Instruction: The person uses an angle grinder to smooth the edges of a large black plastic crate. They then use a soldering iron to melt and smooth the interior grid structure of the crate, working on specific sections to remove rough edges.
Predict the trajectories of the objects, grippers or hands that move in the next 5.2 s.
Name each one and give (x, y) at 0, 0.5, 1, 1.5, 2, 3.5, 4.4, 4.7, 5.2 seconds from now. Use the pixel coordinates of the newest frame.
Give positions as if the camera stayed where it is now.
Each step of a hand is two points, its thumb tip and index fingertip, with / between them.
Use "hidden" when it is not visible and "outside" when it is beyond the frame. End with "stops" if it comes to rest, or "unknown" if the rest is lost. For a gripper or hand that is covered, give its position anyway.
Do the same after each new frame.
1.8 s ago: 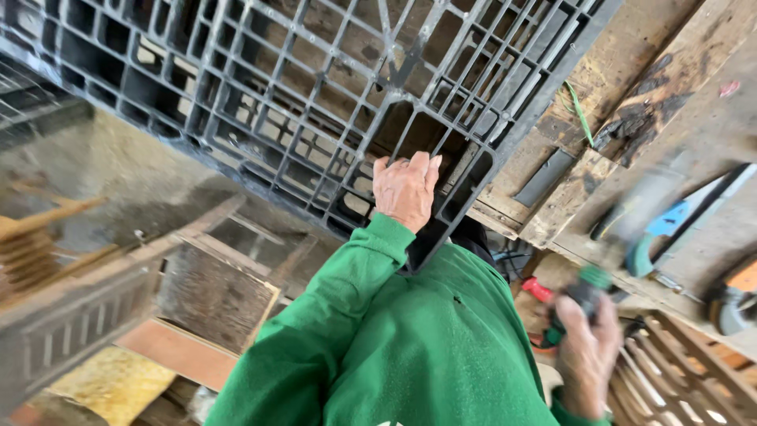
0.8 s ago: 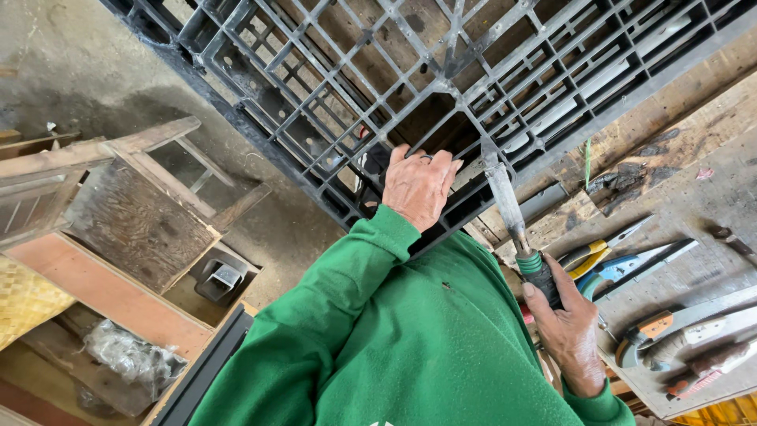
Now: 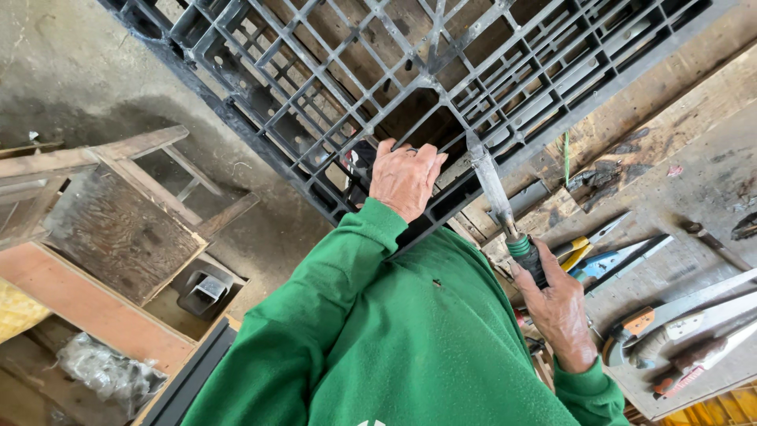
soldering iron with green and black handle: (517, 243) (517, 241) (504, 242) (495, 241) (497, 243) (527, 229) (525, 232) (490, 265) (466, 248)
left hand: (444, 157)/(427, 167) (441, 158)/(425, 166) (440, 155)/(427, 160) (448, 155)/(434, 161) (460, 144)/(448, 151) (459, 143)/(445, 151) (462, 143)/(447, 152) (459, 143)/(446, 149) (452, 146)/(439, 153)
right hand: (516, 268)/(531, 240) (517, 264)/(536, 235) (503, 268)/(524, 240) (493, 265)/(516, 241) (495, 268)/(513, 244) (524, 251)/(546, 227) (520, 257)/(540, 233) (504, 288)/(474, 276) (479, 274)/(439, 268)

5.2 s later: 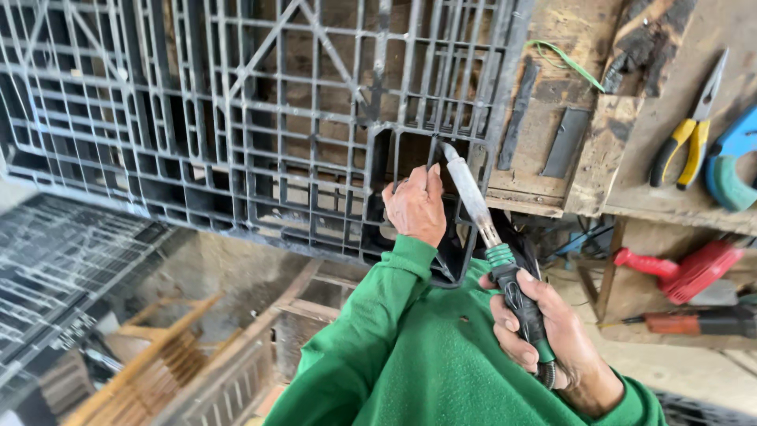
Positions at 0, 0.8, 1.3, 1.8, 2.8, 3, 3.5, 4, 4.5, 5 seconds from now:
soldering iron with green and black handle: (498, 254) (472, 263) (470, 265) (468, 266) (472, 268) (478, 267) (486, 268) (484, 265) (479, 264) (475, 261)
left hand: (436, 169)/(435, 180) (442, 177)/(432, 187) (441, 182)/(431, 190) (441, 184)/(432, 189) (444, 182)/(435, 185) (448, 182)/(438, 186) (460, 181)/(446, 191) stops
right hand: (527, 273)/(484, 287) (494, 288)/(450, 296) (492, 289)/(444, 298) (490, 291)/(442, 301) (493, 293)/(444, 303) (500, 293)/(455, 304) (509, 292)/(464, 303) (508, 290)/(461, 301) (505, 286)/(456, 300) (501, 282)/(450, 298)

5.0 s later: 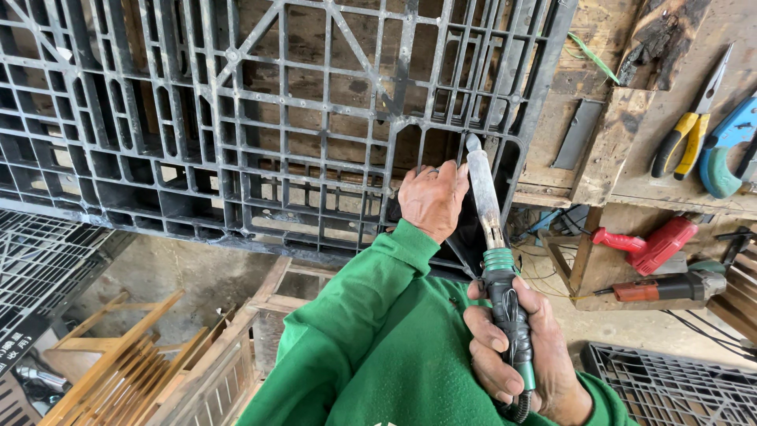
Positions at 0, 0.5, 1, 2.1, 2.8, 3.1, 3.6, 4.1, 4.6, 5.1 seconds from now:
soldering iron with green and black handle: (498, 258) (508, 256) (667, 248) (715, 140) (715, 140) (715, 140) (715, 140) (715, 140) (744, 134) outside
small crumpled grey rag: hidden hidden hidden outside (484, 77) (475, 177) (473, 174) hidden hidden hidden
left hand: (468, 175)/(452, 180) (469, 171)/(453, 180) (472, 178)/(461, 188) (482, 193)/(474, 205) (490, 186)/(478, 191) (491, 187)/(480, 192) (485, 184)/(476, 192) (481, 187)/(472, 200) stops
right hand: (525, 279)/(473, 297) (542, 279)/(492, 296) (638, 277)/(647, 260) (734, 61)/(744, 36) outside (507, 164)/(477, 152) (498, 160)/(477, 160) outside (740, 148)/outside (754, 141)/outside

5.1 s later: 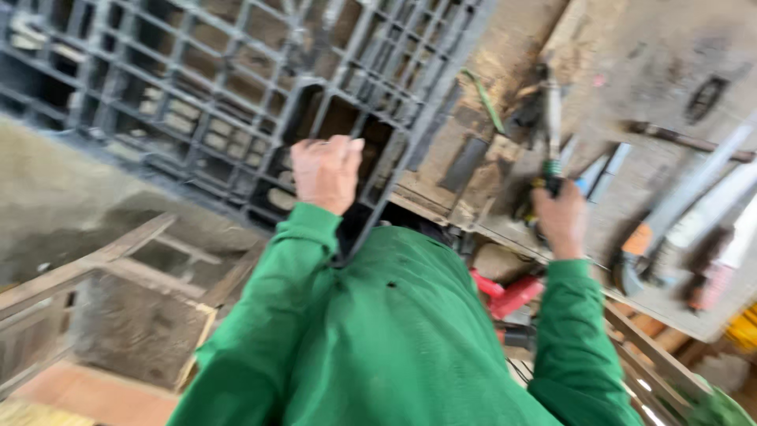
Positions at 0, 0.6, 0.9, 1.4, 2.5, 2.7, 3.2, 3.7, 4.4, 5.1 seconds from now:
soldering iron with green and black handle: (551, 169) (450, 219) (430, 208) (426, 196) (455, 166) (457, 162) (456, 161) (451, 160) (452, 163) (440, 189)
left hand: (364, 142)/(354, 151) (364, 136)/(358, 128) (361, 134)/(353, 140) (359, 132)/(352, 137) (365, 128)/(358, 133) (366, 130)/(359, 135) (366, 131)/(359, 137) (364, 130)/(357, 136) (365, 127)/(358, 132) (359, 127)/(354, 125)
right hand: (546, 189)/(562, 189) (449, 242)/(458, 219) (431, 235)/(444, 203) (430, 222)/(445, 187) (473, 190)/(471, 150) (476, 188)/(472, 149) (475, 185)/(470, 144) (469, 188)/(467, 148) (468, 187)/(467, 145) (454, 209)/(448, 182)

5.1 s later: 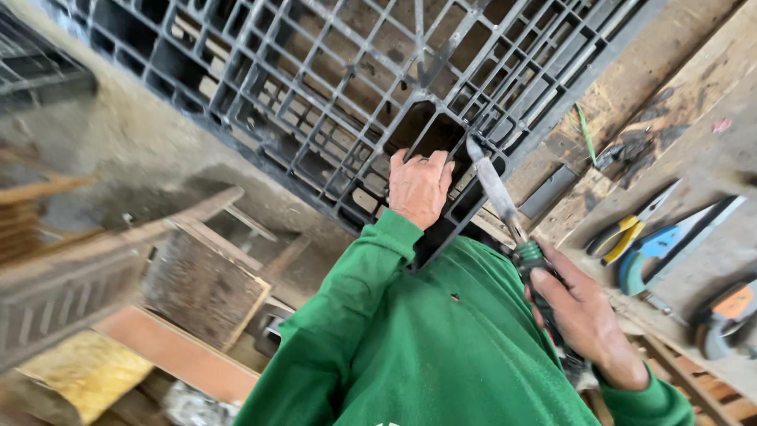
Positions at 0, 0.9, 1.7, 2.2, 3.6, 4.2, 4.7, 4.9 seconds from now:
soldering iron with green and black handle: (528, 251) (509, 241) (491, 251) (516, 268) (497, 202) (493, 244) (479, 241) (481, 243)
left hand: (451, 165)/(445, 161) (445, 167)/(457, 137) (437, 171)/(449, 150) (440, 171)/(449, 148) (435, 152)/(445, 141) (431, 154)/(442, 146) (428, 161)/(436, 154) (429, 163)/(436, 157)
right hand: (538, 273)/(533, 240) (544, 259)/(519, 289) (487, 277)/(507, 241) (506, 312)/(532, 266) (491, 260)/(509, 210) (482, 279)/(505, 250) (478, 273)/(490, 247) (482, 275)/(492, 249)

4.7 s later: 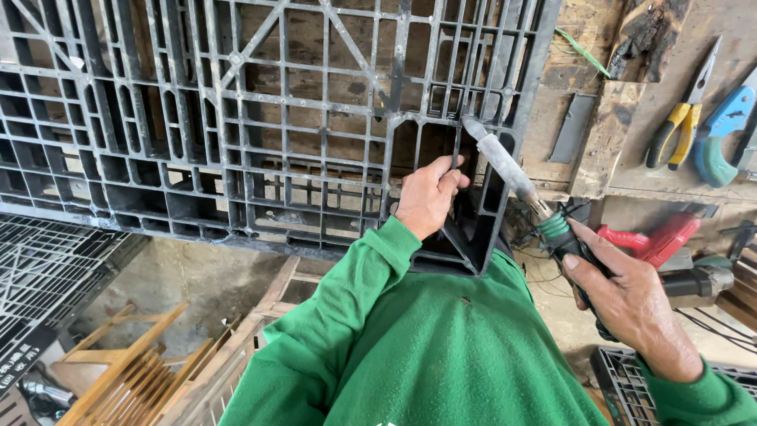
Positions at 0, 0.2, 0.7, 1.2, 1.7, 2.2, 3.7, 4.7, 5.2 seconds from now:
soldering iron with green and black handle: (552, 226) (556, 227) (568, 213) (566, 214) (568, 217) (543, 250) (531, 252) (545, 250) (565, 240)
left hand: (455, 172)/(459, 159) (457, 174)/(462, 162) (463, 173)/(468, 162) (463, 173)/(466, 160) (464, 171)/(467, 162) (463, 174)/(471, 155) (467, 176)/(473, 158) (467, 178)/(472, 162) (473, 179)/(476, 161)
right hand: (570, 264)/(570, 226) (576, 264)/(573, 226) (591, 251)/(589, 209) (591, 248)/(589, 207) (589, 248)/(586, 212) (562, 279)/(548, 250) (554, 279)/(538, 257) (568, 279)/(554, 256) (585, 301)/(576, 245)

